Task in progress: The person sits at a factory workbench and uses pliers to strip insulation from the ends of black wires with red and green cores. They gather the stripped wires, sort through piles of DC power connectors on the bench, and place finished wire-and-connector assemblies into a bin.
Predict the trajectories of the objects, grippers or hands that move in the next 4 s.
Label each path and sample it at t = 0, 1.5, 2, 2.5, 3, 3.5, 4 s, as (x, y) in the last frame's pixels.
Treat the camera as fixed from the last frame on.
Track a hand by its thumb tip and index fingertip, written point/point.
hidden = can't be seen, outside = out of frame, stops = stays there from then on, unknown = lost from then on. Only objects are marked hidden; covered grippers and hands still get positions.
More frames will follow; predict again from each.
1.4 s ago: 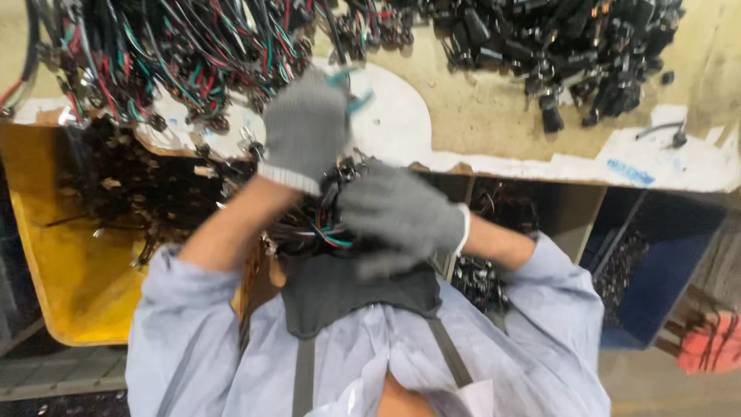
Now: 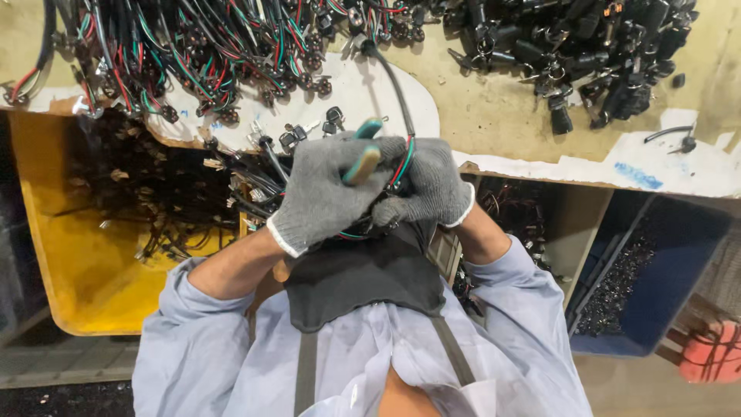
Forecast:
teal-handled pliers: (364, 151) (348, 95) (387, 131) (339, 84) (353, 98) (387, 101) (364, 107)
black cylindrical key switch: hidden hidden hidden hidden hidden (478, 86) (421, 151)
left hand: (381, 178)/(391, 148) (369, 105)/(362, 98) (385, 133)/(374, 130) (363, 104)/(359, 89) (360, 119)/(361, 106) (398, 132)/(377, 111) (384, 124)/(394, 80)
right hand: (381, 218)/(380, 158) outside (467, 25)/(496, 3) (410, 46)/(442, 26) outside (452, 72)/(470, 72) (389, 175)/(418, 141)

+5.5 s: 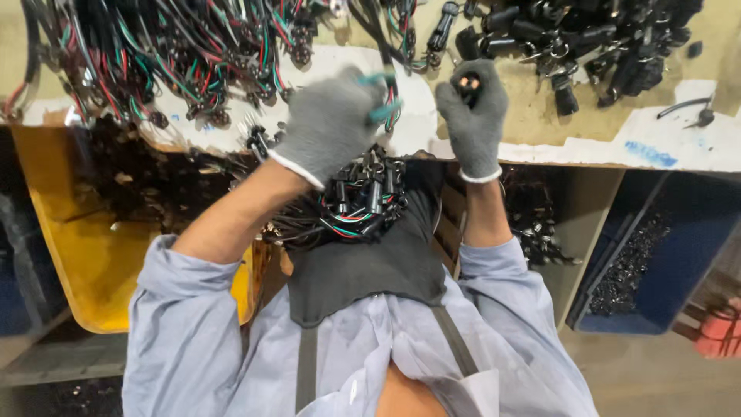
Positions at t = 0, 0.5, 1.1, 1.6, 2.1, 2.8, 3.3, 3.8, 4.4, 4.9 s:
teal-handled pliers: (380, 98) (284, 96) (341, 131) (320, 128) (344, 151) (132, 248) (347, 81) (412, 234) (315, 39) (324, 75)
black cable with red and green cores: (382, 52) (375, 52) (371, 82) (358, 98) (352, 99) (399, 127) (482, 102) (382, 119) hidden hidden
black cylindrical key switch: (469, 85) (417, 160) (394, 160) (377, 179) hidden hidden hidden hidden hidden hidden
black cable with red and green cores: hidden hidden hidden hidden hidden hidden hidden hidden outside (345, 19)
left hand: (387, 89)/(375, 82) (356, 125)/(355, 96) (371, 158)/(377, 125) (356, 150)/(340, 153) (359, 187)/(332, 181) (48, 356)/(96, 324) (381, 126)/(370, 94) (413, 202)/(406, 188) (334, 57)/(310, 52) (336, 87)/(334, 70)
right hand: (439, 84)/(453, 78) (386, 173)/(412, 144) (362, 196)/(358, 139) (356, 196)/(371, 173) (362, 185)/(379, 169) (431, 129)/(432, 128) (457, 203)/(452, 183) (456, 168)/(432, 164) (420, 201)/(394, 210) (478, 292)/(467, 267)

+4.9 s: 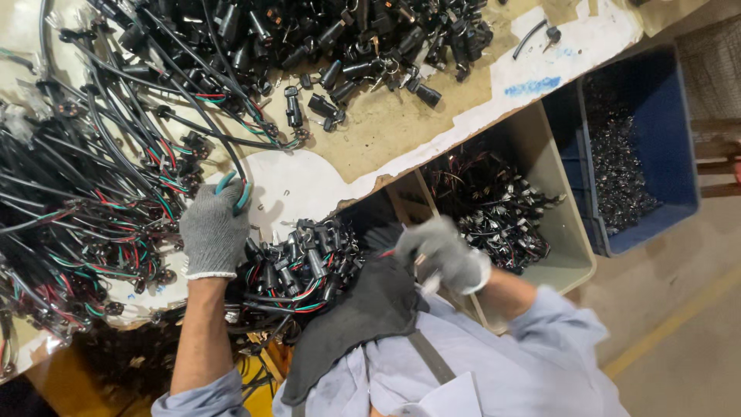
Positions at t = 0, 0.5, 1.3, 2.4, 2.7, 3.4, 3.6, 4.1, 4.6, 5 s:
teal-handled pliers: (234, 191) (238, 179) (269, 244) (245, 177) (263, 193) (265, 230) (279, 240) (372, 392) (304, 123) (246, 208)
black cable with red and green cores: (225, 145) (226, 132) (269, 186) hidden hidden hidden hidden hidden hidden hidden
black cable with red and green cores: hidden hidden hidden (238, 127) (242, 144) (260, 183) (258, 185) (273, 258) hidden hidden
black cable with red and green cores: (243, 141) (243, 141) (243, 141) (243, 141) (243, 141) (243, 141) (243, 141) (243, 141) (226, 140) (238, 157)
left hand: (248, 194)/(241, 183) (247, 190)/(247, 182) (284, 252)/(273, 229) (264, 176)/(253, 184) (264, 202)/(266, 193) (287, 244)/(282, 229) (300, 246)/(294, 225) (383, 391)/(400, 371) (303, 119)/(291, 123) (257, 210)/(249, 207)
right hand: (434, 291)/(426, 271) outside (308, 268)/(296, 233) (342, 263)/(329, 247) (306, 110)/(316, 89) (311, 258)/(309, 209) (309, 270)/(290, 227) (330, 293)/(316, 276) (345, 322)/(320, 291) (315, 101)/(317, 74)

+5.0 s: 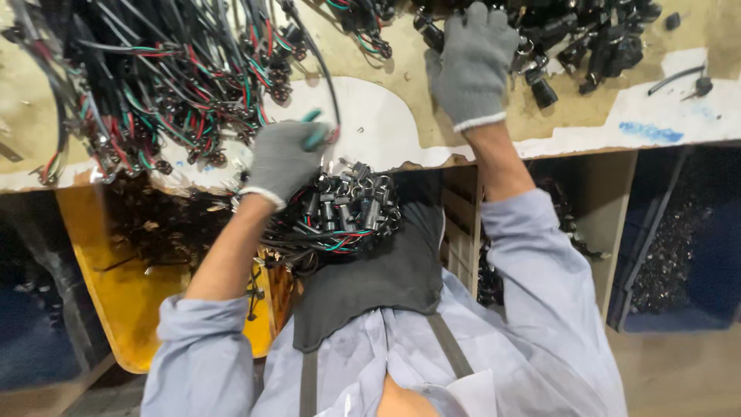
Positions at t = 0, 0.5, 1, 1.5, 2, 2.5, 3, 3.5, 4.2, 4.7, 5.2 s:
teal-handled pliers: (315, 129) (336, 107) (326, 137) (322, 146) (220, 230) (304, 178) (248, 81) (207, 9) (315, 34) (344, 128) (348, 121)
black cable with red and green cores: (326, 75) (331, 57) (339, 90) (335, 92) (308, 128) hidden hidden hidden hidden hidden hidden
black cylindrical key switch: (431, 35) (444, 54) (385, 166) (378, 171) hidden hidden hidden hidden hidden hidden hidden
black cylindrical key switch: hidden hidden hidden hidden hidden (233, 59) (233, 59) (350, 52) (490, 44) (433, 113) (392, 161)
left hand: (325, 135)/(318, 129) (341, 118)/(345, 106) (352, 165)/(353, 135) (360, 171)/(359, 145) (324, 243)/(333, 221) (358, 179)/(353, 155) (260, 32)/(245, 25) (242, 24)/(216, 8) (343, 54)/(317, 50) (347, 146)/(347, 128) (343, 135)/(344, 113)
right hand: (431, 50)/(449, 22) (431, 53)/(456, 37) (379, 167)/(378, 149) (365, 208)/(376, 154) (357, 217)/(359, 196) (376, 144)/(376, 140) (366, 248)/(342, 234) unknown

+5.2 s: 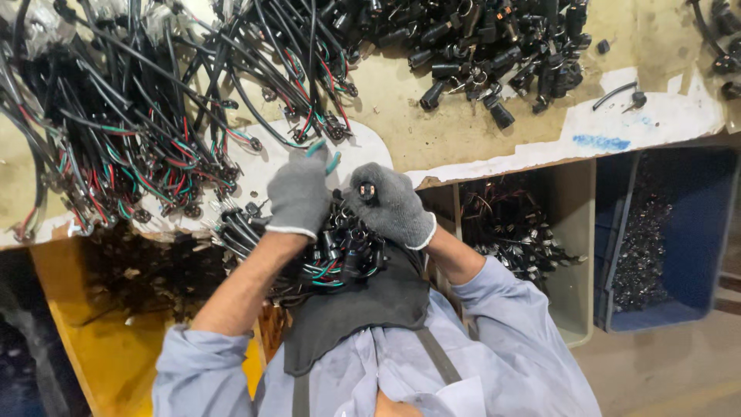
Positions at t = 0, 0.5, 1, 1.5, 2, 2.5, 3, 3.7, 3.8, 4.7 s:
teal-handled pliers: (324, 155) (311, 205) (302, 334) (260, 109) (321, 147) (302, 148) (227, 138) (250, 228) (301, 218) hidden
black cylindrical key switch: (367, 191) (341, 224) hidden hidden hidden hidden hidden hidden hidden hidden
black cable with red and green cores: (257, 114) (337, 159) (333, 218) hidden hidden hidden hidden hidden hidden hidden
black cable with red and green cores: hidden hidden hidden (277, 77) (337, 87) (328, 94) (290, 101) (302, 148) (304, 155) hidden
black cylindrical key switch: (433, 95) (433, 95) (433, 95) (433, 95) (438, 91) hidden hidden (356, 210) (362, 218) hidden
left hand: (320, 168)/(320, 148) (338, 226)/(335, 195) (360, 356)/(360, 347) (286, 122)/(269, 128) (313, 159)/(320, 151) (294, 168)/(307, 154) (283, 170)/(283, 149) (315, 213)/(305, 197) (339, 218)/(335, 199) (367, 267)/(364, 249)
right hand: (346, 193)/(357, 180) (345, 261)/(328, 207) (348, 270)/(346, 249) (355, 265)/(347, 234) (426, 97)/(430, 76) (387, 173)/(386, 178) (368, 200)/(373, 198) (340, 232)/(351, 196) (346, 250)/(343, 202) (341, 290)/(328, 267)

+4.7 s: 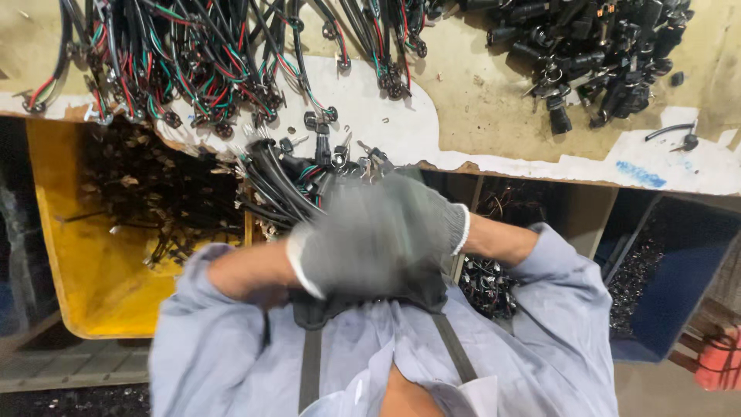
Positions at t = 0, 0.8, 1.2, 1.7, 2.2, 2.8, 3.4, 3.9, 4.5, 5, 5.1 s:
teal-handled pliers: hidden (300, 42) (307, 59) (318, 52) (248, 33) (307, 180) (344, 350) (300, 175) (357, 106) (321, 82) (327, 71)
black cylindrical key switch: hidden (542, 57) (476, 102) (402, 152) (391, 156) (367, 179) hidden hidden hidden hidden hidden
black cable with red and green cores: hidden outside (303, 21) (300, 12) outside (387, 120) (299, 193) hidden hidden hidden hidden
left hand: (403, 237)/(404, 217) (318, 55)/(306, 44) (331, 77)/(313, 77) (328, 74)/(317, 59) (318, 74)/(311, 24) (367, 168)/(366, 140) (358, 351)/(373, 338) (367, 185)/(356, 169) (360, 122)/(347, 113) (341, 100)/(315, 96) (342, 92)/(321, 92)
right hand: (363, 253)/(353, 227) (528, 41)/(546, 18) (500, 89)/(480, 73) (383, 157)/(397, 130) (366, 167)/(387, 140) (346, 209)/(362, 181) (351, 237)/(351, 204) (374, 273)/(346, 243) (486, 44)/(491, 26) (558, 32)/outside (606, 33)/outside

